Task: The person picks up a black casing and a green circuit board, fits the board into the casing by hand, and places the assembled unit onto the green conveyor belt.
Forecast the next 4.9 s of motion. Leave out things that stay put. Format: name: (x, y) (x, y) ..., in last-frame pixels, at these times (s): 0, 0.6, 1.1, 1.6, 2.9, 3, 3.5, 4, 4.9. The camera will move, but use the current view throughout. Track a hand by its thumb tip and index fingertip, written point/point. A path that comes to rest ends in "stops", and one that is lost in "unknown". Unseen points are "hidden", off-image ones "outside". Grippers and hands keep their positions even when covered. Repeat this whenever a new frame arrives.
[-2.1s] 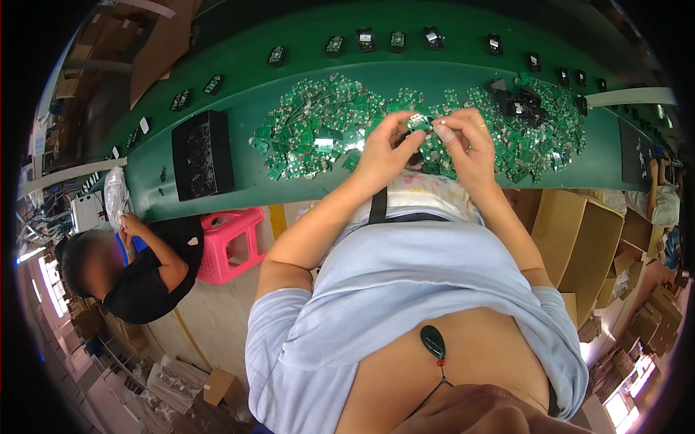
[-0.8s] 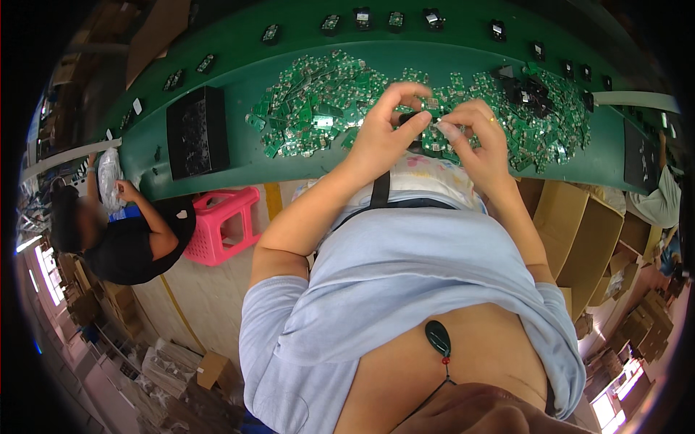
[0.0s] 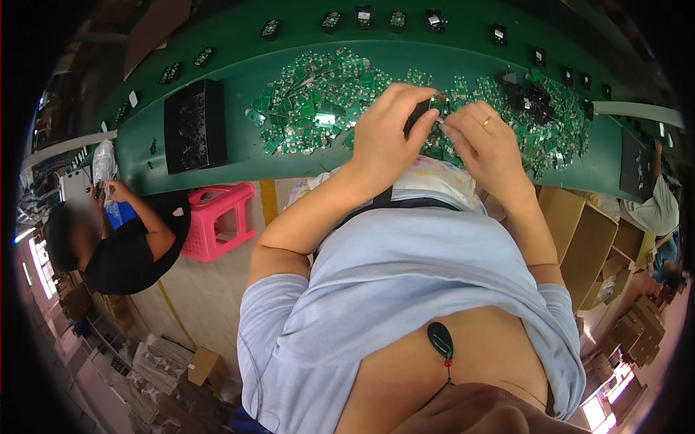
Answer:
black casing: (418, 115) (414, 112) (416, 114) (426, 116) (442, 96) (440, 91) (434, 70) (438, 39) (430, 18)
green circuit board: (438, 111) (435, 107) (437, 108) (439, 110) (442, 99) (441, 94) (434, 74) (438, 43) (430, 16)
black casing: (364, 16) (364, 16) (364, 16) (364, 16) (364, 16) (364, 16) (364, 16) (364, 16) (400, 3)
left hand: (432, 112)/(432, 91) (432, 111)/(431, 92) (432, 114)/(431, 96) (434, 120)/(435, 102) (427, 101)/(426, 93) (428, 99)/(426, 90) (430, 86)/(423, 79) (427, 45)/(420, 35) (378, 65)/(373, 63)
right hand: (452, 128)/(454, 123) (447, 128)/(454, 125) (448, 128)/(453, 123) (445, 129)/(449, 121) (451, 109)/(453, 104) (448, 105)/(450, 100) (443, 92)/(442, 84) (441, 60)/(443, 53) (405, 78)/(412, 63)

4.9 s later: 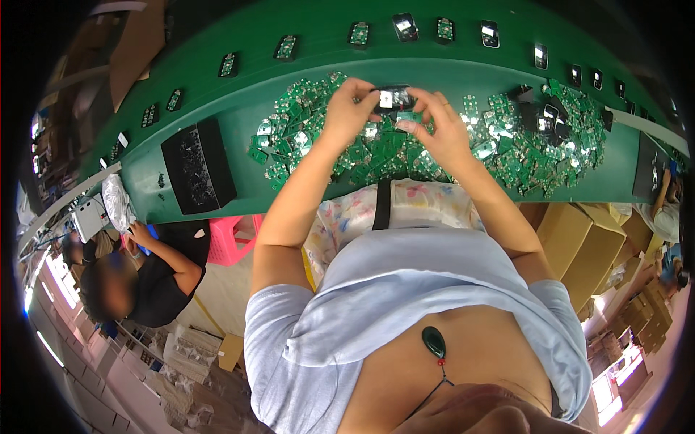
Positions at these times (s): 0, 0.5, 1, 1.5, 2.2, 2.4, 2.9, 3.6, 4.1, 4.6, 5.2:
black casing: (393, 100) (415, 157) (419, 160) (424, 149) (423, 175) (415, 179) (415, 191) (415, 195) (419, 192) (414, 194) (417, 200)
green circuit board: hidden hidden hidden (466, 150) (441, 156) (440, 162) (444, 178) (443, 185) (440, 179) (438, 183) (438, 186)
left hand: (378, 93)/(373, 89) (403, 151)/(406, 144) (404, 158)/(406, 143) (414, 149)/(413, 129) (430, 159)/(426, 138) (433, 161)/(428, 149) (434, 176)/(441, 161) (436, 181)/(437, 172) (438, 182)/(436, 164) (435, 182)/(432, 159) (435, 185)/(437, 163)
right hand: (408, 116)/(416, 96) (460, 120)/(460, 110) (483, 104)/(470, 90) (476, 150)/(484, 137) (452, 172)/(461, 158) (455, 173)/(464, 159) (450, 182)/(456, 181) (451, 190)/(454, 186) (453, 188)/(457, 184) (455, 195)/(456, 195) (455, 197)/(455, 196)

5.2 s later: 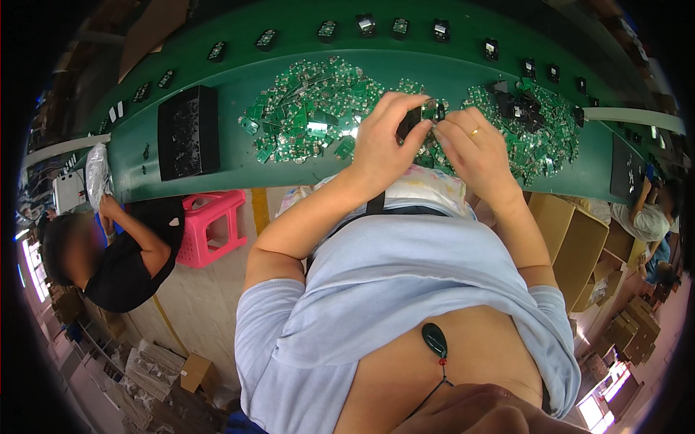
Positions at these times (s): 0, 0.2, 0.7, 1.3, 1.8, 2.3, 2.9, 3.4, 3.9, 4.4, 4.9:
black casing: (410, 123) (413, 125) (420, 110) (419, 115) (420, 105) (429, 104) (424, 93) (444, 53) (433, 30) stops
green circuit board: (430, 112) (431, 114) (423, 108) (418, 122) (418, 110) (430, 102) (424, 91) (443, 52) (433, 29) stops
black casing: (366, 25) (366, 25) (366, 25) (366, 25) (366, 25) (366, 25) (366, 25) (366, 25) (345, 20) (399, 98) (391, 128)
left hand: (425, 123)/(427, 99) (426, 124)/(429, 101) (416, 119)/(414, 91) (420, 120)/(420, 110) (414, 111)/(409, 101) (419, 108)/(416, 102) (416, 101)/(410, 95) (410, 46)/(407, 38) (340, 33)/(337, 25) (390, 113)/(387, 104) (378, 131)/(376, 129)
right hand: (444, 136)/(445, 128) (442, 136)/(443, 129) (434, 123)/(441, 102) (437, 141)/(426, 129) (431, 136)/(426, 125) (440, 116)/(439, 110) (423, 116)/(427, 96) (442, 68)/(444, 66) (450, 53)/(453, 55) (406, 110)/(411, 103) (433, 127)/(439, 113)

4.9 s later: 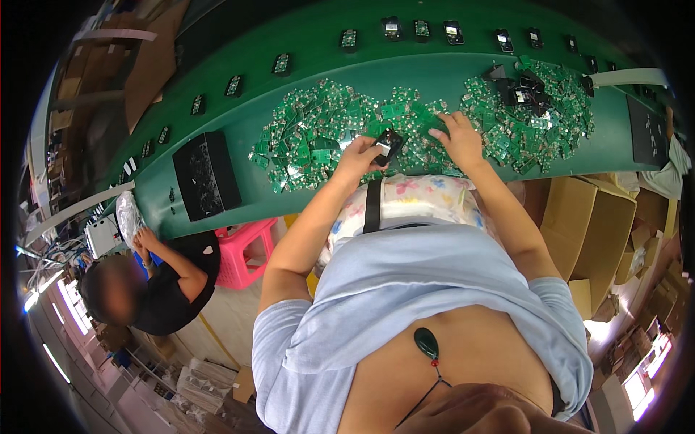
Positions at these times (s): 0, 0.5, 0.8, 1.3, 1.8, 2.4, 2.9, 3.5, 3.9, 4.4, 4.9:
black casing: (387, 146) (394, 148) (400, 147) (394, 138) (410, 147) (407, 147) (413, 145) (402, 152) (391, 151) (392, 158) (392, 157)
green circuit board: hidden hidden hidden (438, 117) (434, 141) (422, 130) (430, 124) (420, 130) (413, 136) (419, 139) (421, 141)
left hand: (381, 146)/(380, 143) (388, 145)/(387, 143) (392, 143)/(390, 141) (388, 136)/(387, 132) (402, 141)/(406, 138) (405, 134)/(402, 131) (409, 139)/(405, 131) (413, 134)/(405, 129) (411, 139)/(409, 126) (411, 144)/(414, 139) (415, 147)/(415, 139)
right hand: (436, 130)/(440, 114) (446, 135)/(426, 121) (439, 135)/(429, 119) (438, 127)/(445, 120) (432, 145)/(431, 135) (441, 134)/(444, 123) (447, 127)/(450, 118) (433, 146)/(436, 133) (426, 148)/(429, 142) stops

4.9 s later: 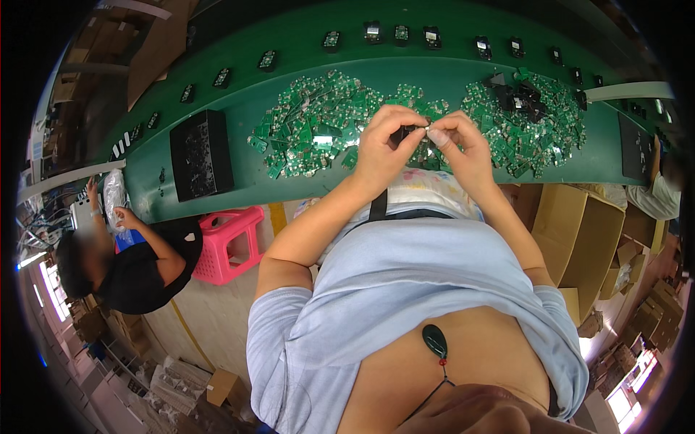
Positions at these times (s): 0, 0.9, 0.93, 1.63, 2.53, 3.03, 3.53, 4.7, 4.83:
black casing: (403, 135) (409, 133) (407, 133) (393, 125) (398, 146) (391, 156) (401, 155) (411, 119) (410, 113)
green circuit board: (428, 126) (427, 125) (426, 125) (417, 120) (416, 151) (412, 166) (418, 142) (410, 116) (409, 111)
left hand: (422, 132)/(423, 123) (422, 132)/(422, 120) (421, 131)/(422, 117) (410, 118)/(412, 106) (416, 141)/(417, 132) (407, 151)/(410, 142) (401, 142)/(399, 125) (408, 122)/(402, 118) (410, 120)/(402, 114)
right hand: (432, 133)/(433, 131) (438, 135)/(442, 132) (439, 135)/(443, 132) (435, 140)/(433, 132) (434, 170)/(429, 163) (424, 168)/(423, 153) (436, 147)/(438, 129) (422, 126)/(420, 121) (421, 123)/(420, 114)

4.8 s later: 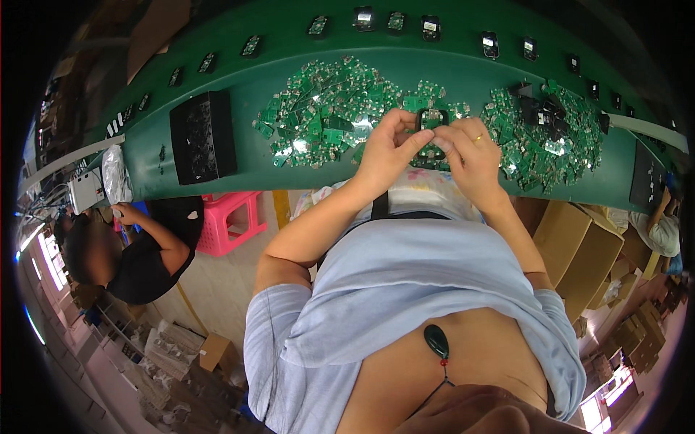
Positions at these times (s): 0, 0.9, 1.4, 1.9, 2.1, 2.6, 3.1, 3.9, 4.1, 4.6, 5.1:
black casing: (432, 130) (451, 41) (433, 29) stops
green circuit board: (432, 128) (451, 41) (433, 28) stops
black casing: (364, 18) (363, 27) (396, 61) (400, 136) (402, 137) (419, 132) (429, 155) (422, 142) (424, 145) (423, 141) (412, 158)
green circuit board: hidden hidden hidden hidden hidden (438, 103) (449, 140) (449, 126) (450, 127) (450, 129) (437, 138)
left hand: (430, 133)/(422, 122) (359, 25)/(364, 17) (388, 73)/(386, 73) (396, 142)/(398, 141) (398, 140)/(398, 137) (412, 128)/(414, 118) (421, 148)/(418, 137) (419, 131)/(422, 122) (423, 134)/(425, 123) (423, 132)/(422, 118) (432, 145)/(428, 125)
right hand: (441, 137)/(442, 130) (454, 41)/(456, 48) (402, 88)/(399, 73) (439, 89)/(441, 75) (434, 93)/(428, 75) (439, 105)/(442, 96) (449, 141)/(448, 134) (468, 136)/(478, 127) (467, 138)/(474, 129) (470, 141)/(475, 133) (455, 150)/(464, 139)

